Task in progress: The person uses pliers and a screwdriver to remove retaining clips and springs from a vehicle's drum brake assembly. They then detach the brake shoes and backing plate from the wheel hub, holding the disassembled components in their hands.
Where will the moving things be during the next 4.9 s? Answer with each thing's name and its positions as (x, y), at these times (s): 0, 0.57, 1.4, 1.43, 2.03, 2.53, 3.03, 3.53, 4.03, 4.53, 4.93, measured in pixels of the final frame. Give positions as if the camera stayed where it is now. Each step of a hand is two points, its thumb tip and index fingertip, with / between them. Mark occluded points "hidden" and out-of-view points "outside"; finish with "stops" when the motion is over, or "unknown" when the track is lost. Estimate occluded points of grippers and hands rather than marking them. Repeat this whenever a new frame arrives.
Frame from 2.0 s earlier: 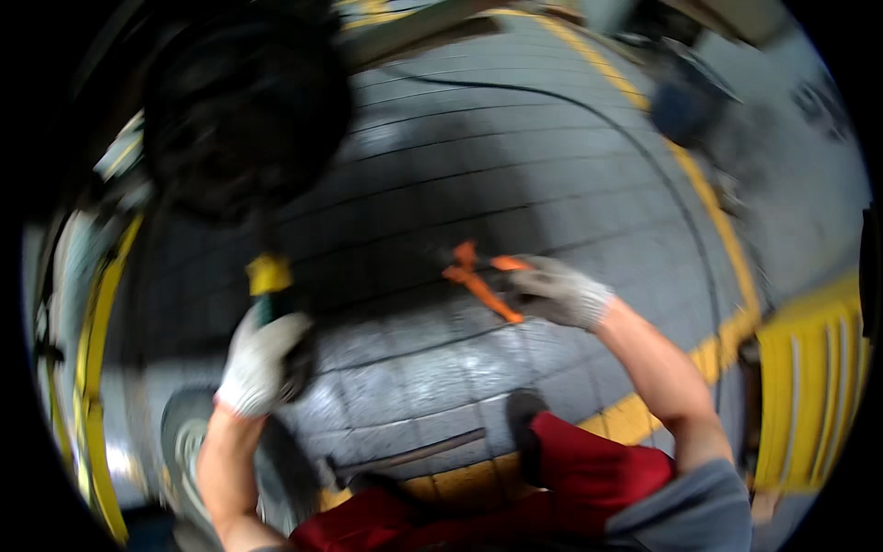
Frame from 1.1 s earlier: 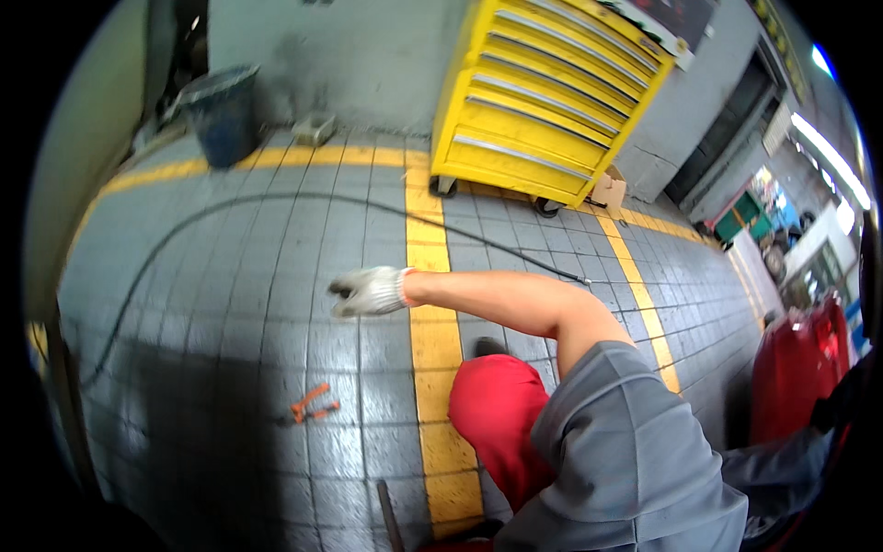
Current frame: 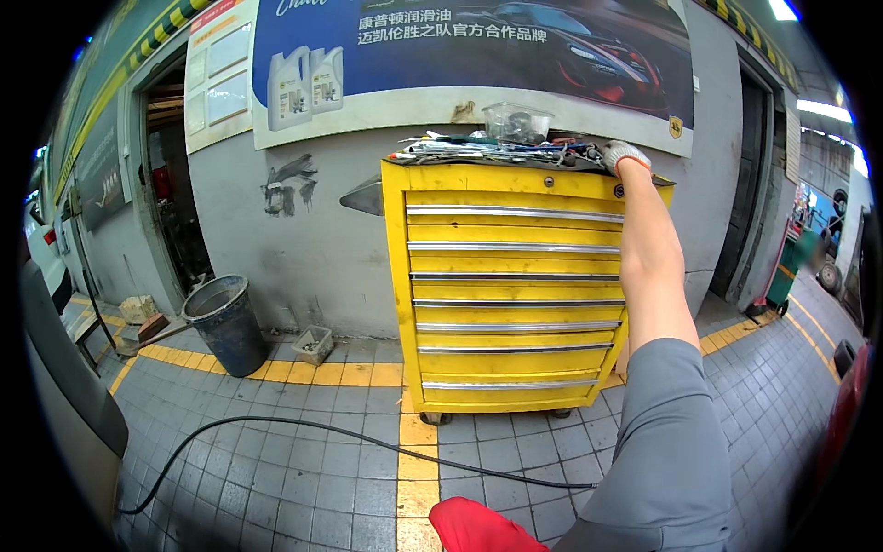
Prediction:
green-handled screwdriver: hidden hidden (348, 337) (315, 400) hidden hidden hidden hidden hidden hidden hidden
left hand: (266, 449)/(267, 457) (275, 416)/(275, 426) unknown
right hand: (606, 149)/(607, 147) (610, 155)/(608, 151) (356, 390)/(329, 385) (345, 439)/(316, 434) unknown

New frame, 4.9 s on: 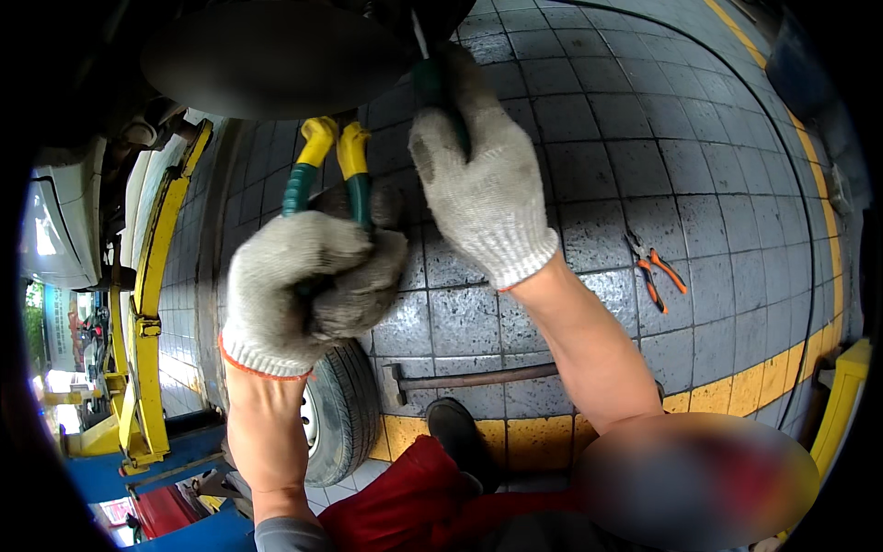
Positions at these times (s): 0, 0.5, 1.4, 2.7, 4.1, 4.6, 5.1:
green-handled screwdriver: (430, 80) (493, 143) (487, 127) (443, 120) (445, 122) (436, 124) (417, 135)
left hand: (343, 227)/(369, 244) (352, 230)/(369, 250) (336, 244)/(353, 229) (340, 242)/(367, 220) (333, 252)/(368, 216) (347, 249)/(374, 215) (301, 233)/(339, 216)
right hand: (424, 121)/(442, 52) (502, 184)/(505, 133) (483, 164)/(499, 112) (433, 172)/(431, 172) (418, 141)/(444, 105) (412, 135)/(437, 104) (393, 209)/(393, 164)

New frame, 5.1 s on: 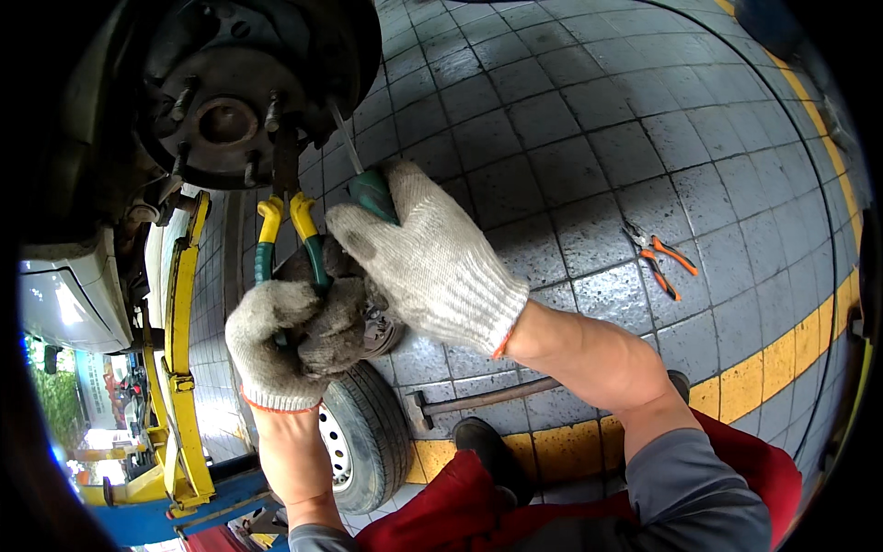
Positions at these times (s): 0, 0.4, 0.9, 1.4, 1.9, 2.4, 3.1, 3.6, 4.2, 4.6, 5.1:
yellow and green pliers: (286, 215) (295, 209) (301, 209) (306, 211) (302, 210) (301, 210) (303, 214) (305, 218) (350, 235) (362, 237) (460, 314)
green-handled screwdriver: (367, 186) (374, 214) (389, 181) (370, 204) (400, 176) (394, 171) (405, 184) (461, 196) (521, 208) (559, 230) (564, 285)
left hand: (285, 294)/(317, 272) (302, 274)/(336, 280) (320, 282)/(344, 284) (331, 274)/(346, 294) (314, 281)/(347, 282) (309, 279)/(337, 281) (312, 282)/(346, 289) (334, 283)/(346, 270) (369, 284)/(357, 242) (381, 287)/(369, 245) (456, 337)/(446, 307)
right hand: (359, 259)/(351, 218) (359, 244)/(329, 200) (374, 194)/(401, 164) (376, 202)/(379, 168) (385, 192)/(411, 160) (385, 183)/(408, 165) (385, 172)/(403, 154) (439, 204)/(464, 185) (500, 216)/(522, 202) (548, 243)/(566, 226) (550, 264)/(568, 239)

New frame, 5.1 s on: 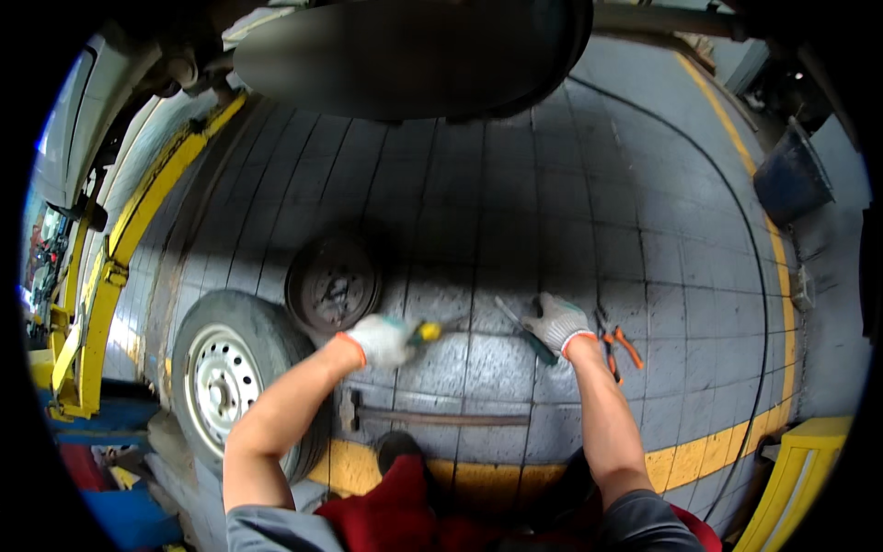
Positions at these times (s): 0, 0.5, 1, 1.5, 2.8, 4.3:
yellow and green pliers: (429, 331) (405, 340) stops
curved brake shoe with lever: hidden (555, 50) (556, 40) (555, 56) (493, 56) (523, 59)
left hand: (419, 351)/(415, 320) (413, 112)/(422, 131) (410, 107)/(429, 118) (415, 111)/(423, 101) (399, 132)/(407, 126) (458, 82)/(383, 11)
right hand: (523, 318)/(542, 303) (537, 90)/(560, 128) (541, 109)/(546, 103) (550, 119)/(544, 91) (519, 128)/(512, 111) (532, 109)/(548, 113)

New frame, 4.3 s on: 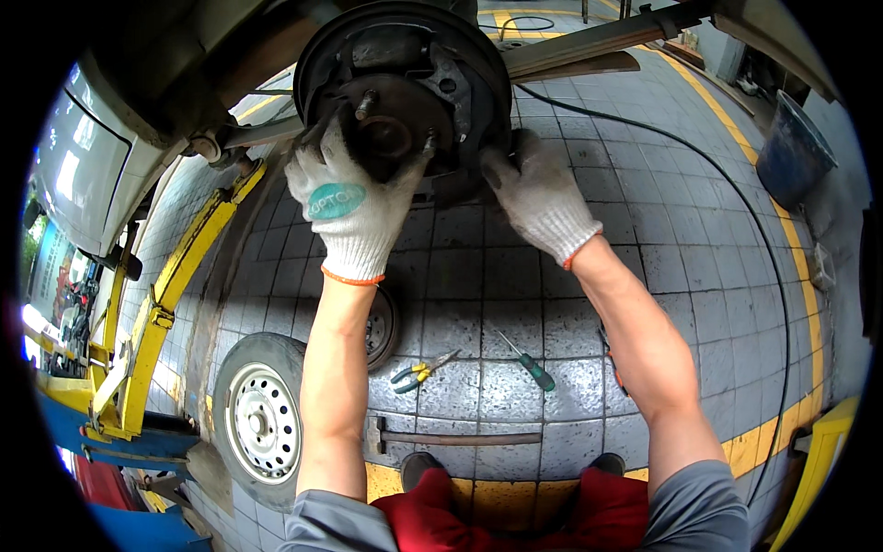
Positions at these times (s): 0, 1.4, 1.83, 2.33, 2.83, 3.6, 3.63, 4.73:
curved brake shoe with lever: (479, 113) (476, 112) (481, 100) (487, 100) (490, 101) (491, 102) (492, 103) (500, 101)
left hand: (422, 149)/(347, 108) (407, 174)/(328, 136) (389, 195)/(399, 182) (401, 193)/(413, 180) (413, 195)/(409, 174) (410, 199)/(415, 182) (411, 200)/(415, 183) (409, 202)/(400, 182)
right hand: (488, 160)/(508, 158) (483, 143)/(515, 140) (480, 150)/(517, 135) (465, 166)/(511, 135) (468, 167)/(511, 132) (472, 170)/(510, 132) (471, 169)/(510, 129) (489, 167)/(486, 129)

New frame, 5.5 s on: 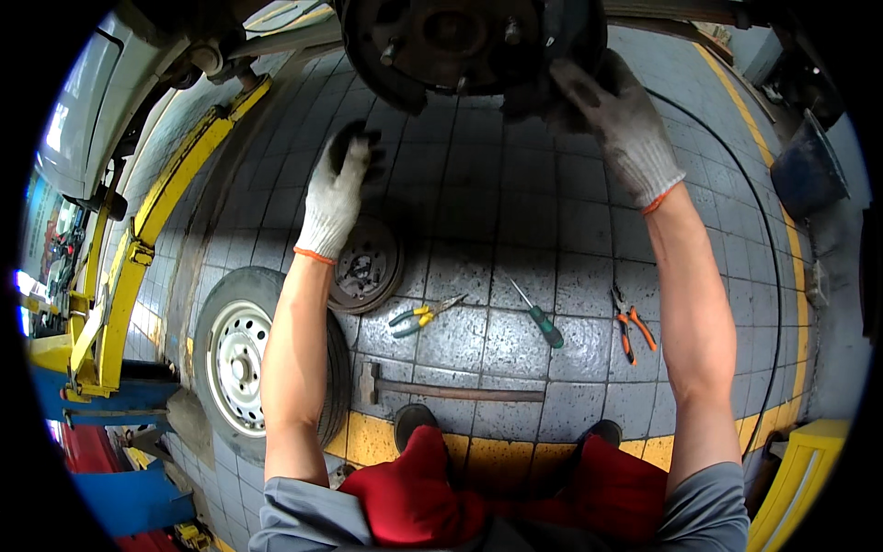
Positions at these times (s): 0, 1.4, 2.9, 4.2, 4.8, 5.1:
studded wheel hub flange: (450, 30) (451, 32) (459, 29) (438, 42) stops
curved brake shoe with lever: (571, 41) (558, 48) (541, 49) (550, 32) stops
left hand: (357, 143)/(359, 129) (451, 100)/outside (477, 84)/outside (496, 61)/(400, 5) (495, 61)/(399, 10) (488, 64)/(397, 9)
right hand: (558, 82)/(563, 61) (550, 83)/(557, 72) (534, 83)/(541, 67) (553, 57)/(569, 15) (557, 53)/(570, 10) (556, 50)/(570, 10)

